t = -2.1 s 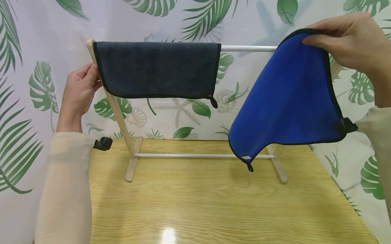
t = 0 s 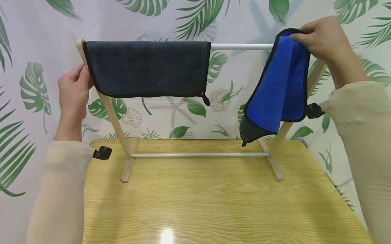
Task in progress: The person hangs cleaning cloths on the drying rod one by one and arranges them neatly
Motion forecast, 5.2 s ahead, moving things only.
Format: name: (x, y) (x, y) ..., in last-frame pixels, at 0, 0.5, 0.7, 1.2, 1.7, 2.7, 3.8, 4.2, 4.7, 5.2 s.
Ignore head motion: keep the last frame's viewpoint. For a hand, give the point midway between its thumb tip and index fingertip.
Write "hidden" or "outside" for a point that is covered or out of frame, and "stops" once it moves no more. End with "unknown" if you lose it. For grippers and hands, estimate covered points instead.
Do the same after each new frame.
blue cleaning cloth with black trim: (278, 88) (279, 87) (277, 87) (277, 87) (277, 86) (277, 87) (274, 86) (267, 86) (260, 79) (255, 76)
left hand: (106, 68) (105, 69) (137, 77) (198, 102) (228, 113) (249, 116) (240, 108) (235, 77) (232, 40) (223, 37)

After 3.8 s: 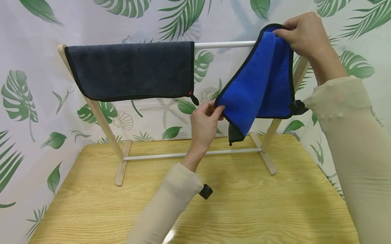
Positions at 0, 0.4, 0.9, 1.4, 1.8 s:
blue cleaning cloth with black trim: (260, 83) (253, 83) (245, 76) (241, 73) (242, 74)
left hand: (228, 106) (220, 75) (214, 39) (205, 35) (203, 38)

